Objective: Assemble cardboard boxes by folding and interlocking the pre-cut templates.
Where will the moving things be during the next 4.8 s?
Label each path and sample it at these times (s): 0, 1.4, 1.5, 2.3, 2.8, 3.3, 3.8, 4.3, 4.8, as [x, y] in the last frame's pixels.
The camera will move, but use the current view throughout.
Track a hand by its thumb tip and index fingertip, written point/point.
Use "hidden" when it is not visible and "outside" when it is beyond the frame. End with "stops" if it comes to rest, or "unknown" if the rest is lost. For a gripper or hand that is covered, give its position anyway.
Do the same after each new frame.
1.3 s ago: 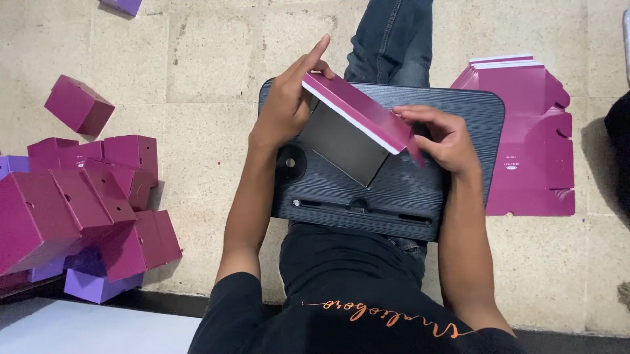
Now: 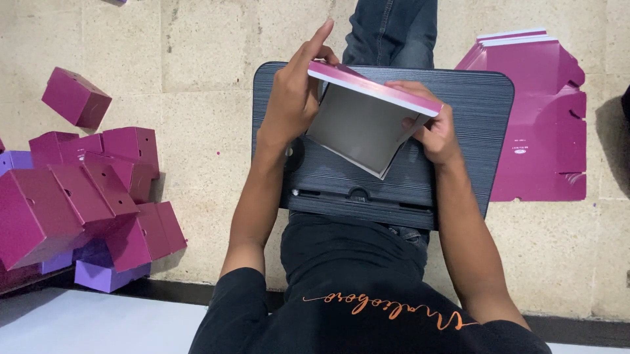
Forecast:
magenta cardboard box: [366, 116] [368, 115] [367, 115] [367, 113] [365, 111] [387, 99] [379, 93] [372, 78] [371, 74]
left hand: [322, 68]/[327, 26] [327, 77]/[326, 43] [323, 78]/[327, 44] [328, 81]/[327, 48] [330, 90]/[328, 58] [340, 108]/[343, 78] [341, 142]/[342, 91] [345, 127]/[343, 97] [343, 121]/[338, 100]
right hand: [402, 121]/[393, 92] [410, 122]/[397, 92] [408, 120]/[398, 91] [407, 115]/[396, 93] [419, 121]/[401, 91] [457, 114]/[439, 57] [438, 146]/[425, 70] [408, 109]/[408, 91] [409, 99]/[428, 57]

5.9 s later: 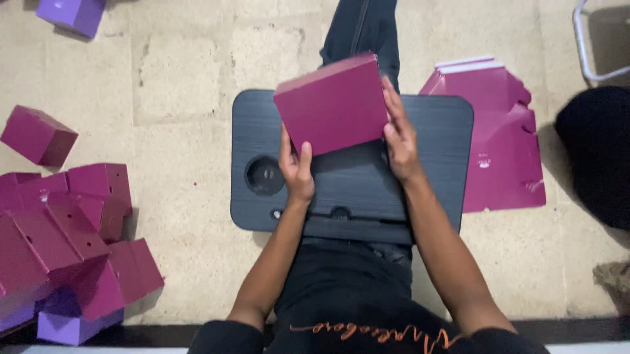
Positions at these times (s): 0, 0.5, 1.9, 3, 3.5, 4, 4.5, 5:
magenta cardboard box: [333, 106] [286, 122] outside [97, 256] [105, 254] [113, 246] [110, 236] [104, 231]
left hand: [308, 144]/[284, 119] [310, 146]/[275, 111] [50, 266]/[71, 244] [159, 231]/[165, 245] [162, 234]/[169, 247] [178, 226]/[180, 235] [194, 206]/[186, 210] [195, 217]/[184, 232]
right hand: [386, 123]/[381, 90] [378, 129]/[385, 88] [376, 122]/[365, 107] stops

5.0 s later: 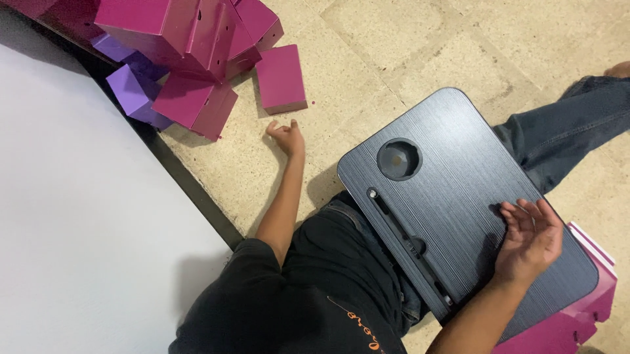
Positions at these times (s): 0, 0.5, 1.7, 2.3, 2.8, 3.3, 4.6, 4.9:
magenta cardboard box: [282, 80] [282, 80] [282, 80] [282, 80] [286, 62] [288, 62] [306, 79] [306, 79]
left hand: [294, 121]/[275, 122] [306, 122]/[271, 123] [321, 119]/[324, 115] [333, 103]/[338, 80] [325, 85]/[317, 58] [332, 86]/[318, 54] [408, 148]/[412, 137] [406, 148]/[409, 137]
right hand: [553, 229]/[539, 204] [553, 228]/[540, 204] [546, 224]/[534, 202] [543, 221]/[530, 200] [542, 216]/[529, 196] [543, 215]/[530, 196] [513, 332]/[542, 342] [463, 309]/[488, 310]

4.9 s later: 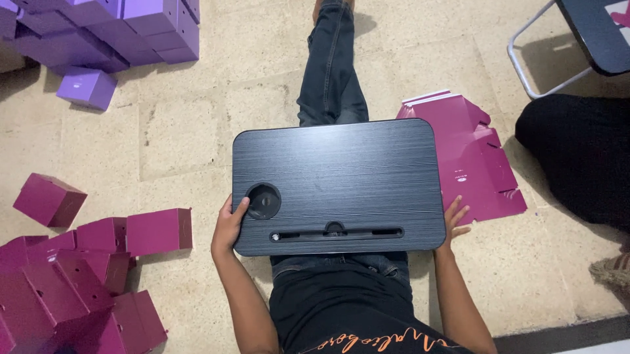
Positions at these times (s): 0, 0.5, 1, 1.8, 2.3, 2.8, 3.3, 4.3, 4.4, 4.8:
magenta and grey box template: [465, 159] [465, 159] [465, 159] [465, 159] [459, 161] [469, 160] [467, 159] [485, 83] [434, 84] [305, 210]
left hand: [248, 197]/[247, 188] [257, 210]/[247, 191] [249, 226]/[234, 201] [248, 225]/[236, 204] [253, 216]/[245, 202] [251, 214]/[246, 201] [249, 214]/[245, 201] [243, 214]/[243, 201] [239, 213]/[236, 201] [186, 225]/[183, 214]
right hand: [428, 215]/[438, 197] [433, 215]/[438, 196] [427, 213]/[439, 190] [434, 224]/[443, 207] [436, 224]/[443, 206] [418, 218]/[443, 196] [427, 203]/[439, 200] [541, 162]/[549, 167] [517, 154]/[526, 150] [374, 186]/[393, 153]

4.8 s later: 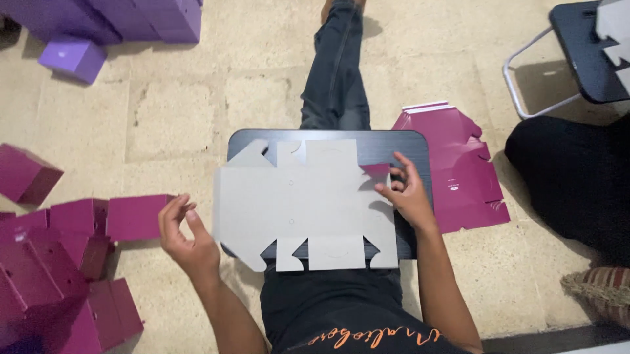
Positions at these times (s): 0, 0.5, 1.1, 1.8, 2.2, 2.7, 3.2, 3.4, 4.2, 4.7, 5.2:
magenta and grey box template: [305, 205] [302, 210] [305, 194] [302, 192] [290, 189] [296, 180] [298, 179] [297, 178] [296, 179] [297, 179] [292, 168]
left hand: [190, 209]/[187, 198] [343, 242]/[337, 203] [355, 212]/[359, 189] [362, 218]/[350, 182] [348, 212]/[340, 174] [360, 211]/[346, 166] [360, 214]/[348, 167] [359, 215]/[348, 167] [358, 216]/[346, 169] [359, 216]/[347, 168] [360, 187]/[335, 153]
right hand: [379, 186]/[399, 156] [386, 162]/[387, 174] [372, 175]/[370, 168] [366, 190]/[354, 176] [356, 208]/[348, 175] [358, 207]/[351, 174] [356, 211]/[354, 163] [355, 208]/[354, 161] [359, 178]/[359, 145] [359, 143]/[356, 119] [348, 127]/[361, 133]

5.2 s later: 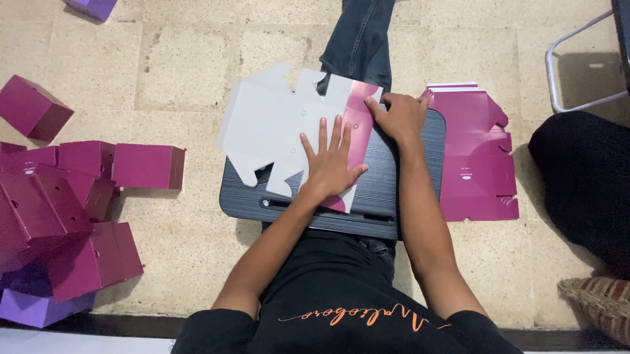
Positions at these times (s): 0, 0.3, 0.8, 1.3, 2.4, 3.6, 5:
magenta and grey box template: [302, 136] [314, 97] [403, 13] [366, 63] [391, 58] [359, 77] [338, 133]
left hand: [370, 164]/[349, 125] [365, 147]/[363, 101] [389, 153]/[393, 144] [330, 90]/[309, 78] [357, 95]/[348, 108] [364, 99]/[358, 128] [332, 172]/[348, 179]
right hand: [366, 99]/[380, 108] [362, 103]/[379, 96] [421, 83]/[422, 88] [391, 86]/[394, 86] [357, 97]/[360, 103] [349, 107]/[350, 128] [341, 178]/[344, 194]

